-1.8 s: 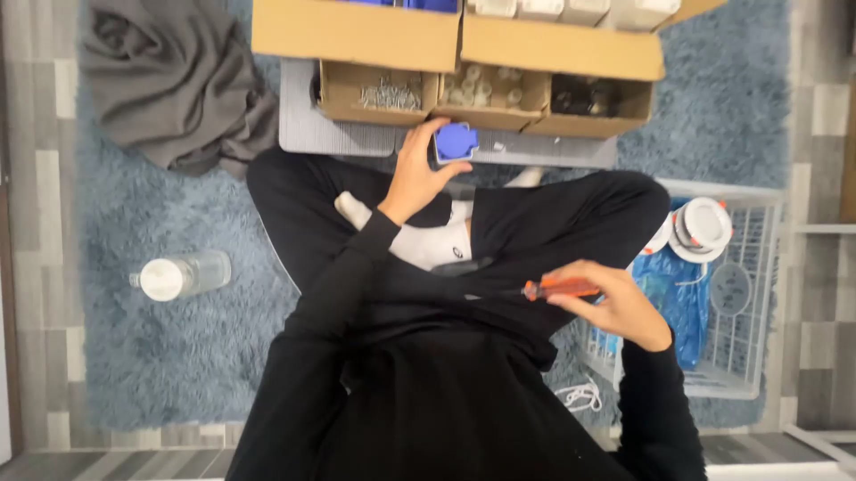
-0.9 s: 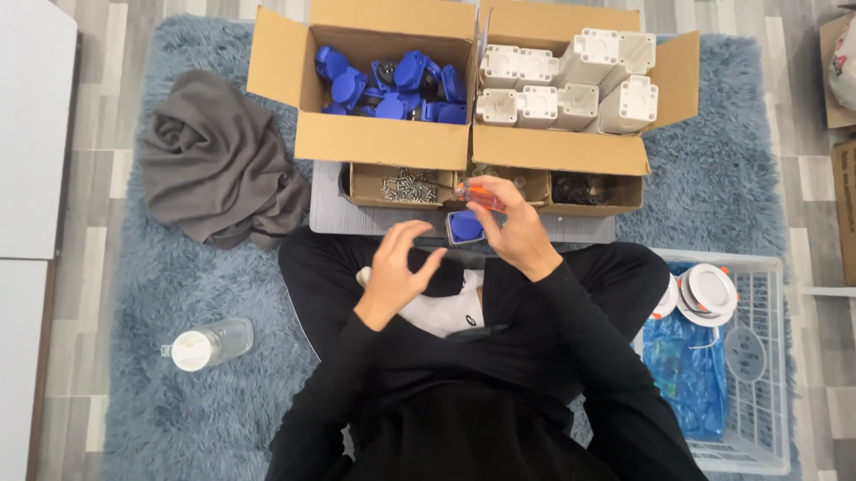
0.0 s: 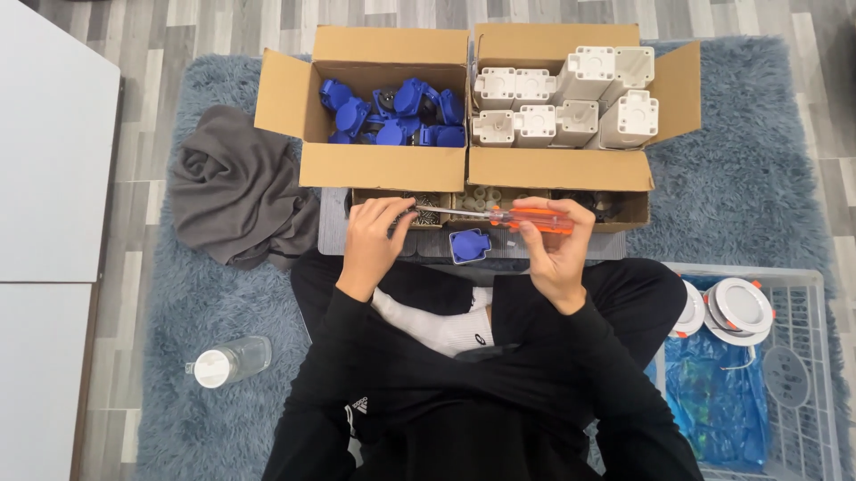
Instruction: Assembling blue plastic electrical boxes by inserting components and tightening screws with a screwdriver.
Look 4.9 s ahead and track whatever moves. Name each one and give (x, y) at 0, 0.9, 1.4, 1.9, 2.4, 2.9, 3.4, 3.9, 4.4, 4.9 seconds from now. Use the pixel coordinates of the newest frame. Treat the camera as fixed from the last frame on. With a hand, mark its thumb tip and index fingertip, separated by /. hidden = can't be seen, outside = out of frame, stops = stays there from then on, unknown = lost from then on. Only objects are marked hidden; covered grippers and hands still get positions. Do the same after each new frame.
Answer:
orange-handled screwdriver: (500, 216) (512, 219) (518, 221) (558, 207) (552, 193) (533, 197) (507, 195) (488, 194) (484, 201) (487, 204)
small silver screw: (415, 207) (402, 216) (412, 226) (456, 245) (484, 235) (480, 231) (472, 227) hidden hidden hidden
left hand: (415, 214)/(415, 202) (398, 219)/(397, 212) (408, 229)/(404, 223) (461, 261)/(448, 230) (484, 264)/(468, 237) (477, 265)/(470, 243) stops
right hand: (525, 221)/(551, 203) (558, 217)/(581, 200) (551, 223)/(586, 192) (589, 200)/(652, 146) (564, 188)/(611, 129) (545, 193)/(575, 149) (513, 195)/(526, 149) (473, 197)/(475, 148) (498, 201)/(462, 152) (459, 215)/(468, 161)

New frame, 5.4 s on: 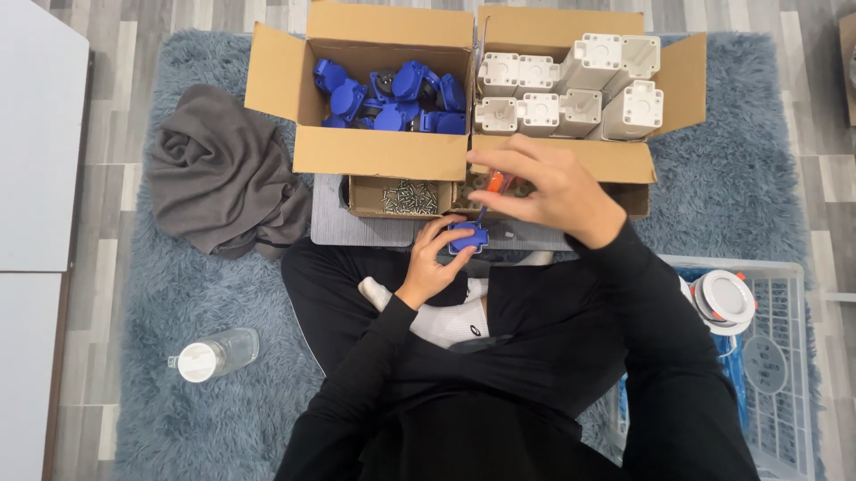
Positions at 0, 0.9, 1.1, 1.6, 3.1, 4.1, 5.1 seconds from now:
orange-handled screwdriver: (492, 190) (494, 191) (496, 195) (491, 195) (496, 197) (459, 202) (503, 197)
left hand: (474, 247)/(474, 231) (473, 247)/(473, 232) (473, 248)/(472, 232) (473, 247)/(473, 231) (473, 246)/(472, 231) (477, 248)/(475, 229) (408, 197)/(406, 189)
right hand: (477, 194)/(469, 158) (470, 190)/(476, 152) (466, 203)/(466, 142) (475, 204)/(465, 164) (486, 197)/(480, 154) (458, 207)/(470, 186) (543, 192)/(567, 176)

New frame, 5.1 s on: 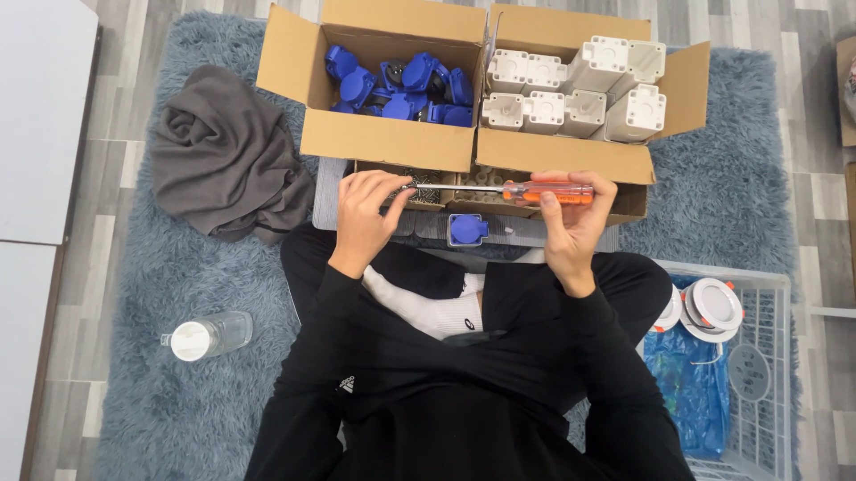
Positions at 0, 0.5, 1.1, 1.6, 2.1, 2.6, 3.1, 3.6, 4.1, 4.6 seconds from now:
orange-handled screwdriver: (508, 192) (517, 195) (517, 202) (530, 220) (566, 223) (561, 225) (545, 224) (518, 218) stops
small silver screw: (411, 186) (413, 189) (417, 197) (441, 218) (484, 235) (490, 238) (486, 235) (483, 235) hidden hidden
left hand: (413, 188)/(412, 180) (414, 189)/(413, 181) (416, 196)/(419, 188) (436, 216)/(435, 211) (487, 256)/(480, 225) (486, 254)/(478, 225) (485, 248)/(475, 222) stops
right hand: (548, 190)/(573, 175) (563, 194)/(585, 178) (557, 201)/(583, 183) (558, 229)/(595, 195) (595, 226)/(645, 182) (583, 230)/(627, 185) (562, 229)/(600, 186) (523, 228)/(536, 184) (507, 221)/(518, 175) (502, 215)/(519, 173)

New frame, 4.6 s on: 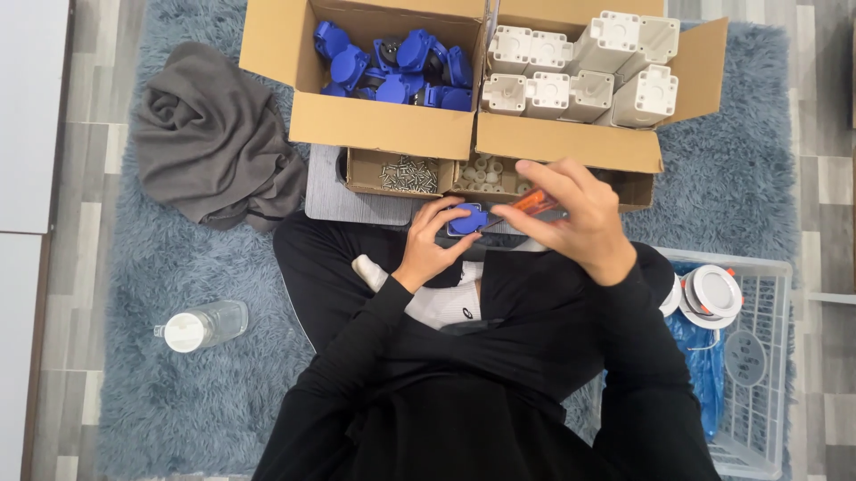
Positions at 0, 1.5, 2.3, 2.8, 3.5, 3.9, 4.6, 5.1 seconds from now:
orange-handled screwdriver: (519, 208) (515, 206) (510, 207) (502, 221) (500, 220) (501, 219) (505, 226) (494, 193)
right hand: (502, 205)/(520, 161) (496, 203)/(503, 166) (492, 204)/(497, 164) (516, 227)/(481, 181) (510, 236)/(486, 183) (498, 220)/(493, 196) (498, 235)/(500, 196) (511, 203)/(550, 184)

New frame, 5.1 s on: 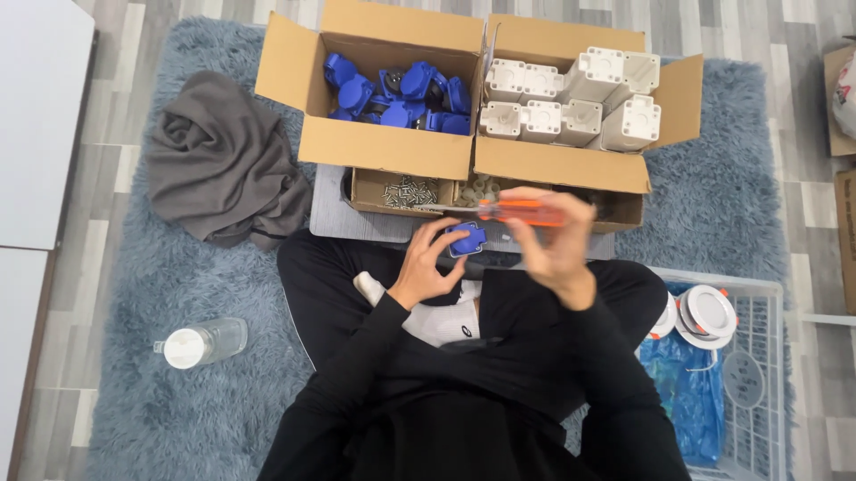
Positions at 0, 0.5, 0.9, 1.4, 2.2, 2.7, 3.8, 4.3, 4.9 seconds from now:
orange-handled screwdriver: (490, 210) (456, 205) (487, 207) (504, 214) (509, 217) (510, 226) (470, 245) (425, 231) (443, 222)
left hand: (466, 255)/(469, 233) (474, 253)/(461, 229) (465, 253)/(448, 228) (404, 202)/(405, 195) (404, 201)/(409, 195) (406, 209)/(406, 208) (466, 259)/(475, 234) (432, 238)/(400, 206) (454, 233)/(438, 196)
right hand: (505, 219)/(541, 201) (449, 212)/(470, 196) (510, 214)/(541, 200) (539, 218)/(569, 205) (545, 221)/(573, 210) (544, 230)/(576, 216) (479, 267)/(499, 215) (460, 252)/(477, 228) (459, 253)/(470, 233)

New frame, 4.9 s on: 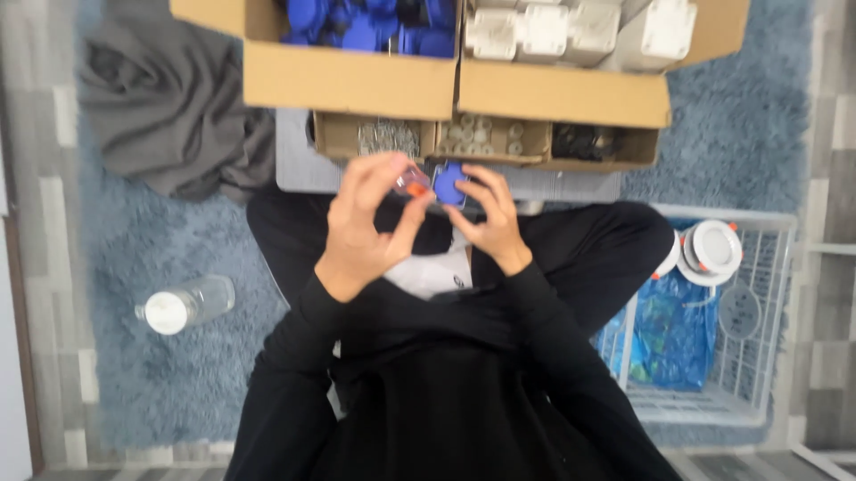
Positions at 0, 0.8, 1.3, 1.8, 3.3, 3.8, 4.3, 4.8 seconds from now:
orange-handled screwdriver: (416, 184) (426, 190) (427, 191) (431, 193) (440, 194) (444, 199) stops
left hand: (431, 195)/(405, 155) (445, 197)/(444, 163) (441, 196)/(444, 162) (437, 197)/(451, 166) (435, 195)/(456, 161) (440, 202)/(460, 169) (441, 207)/(464, 176) (443, 208)/(466, 177)

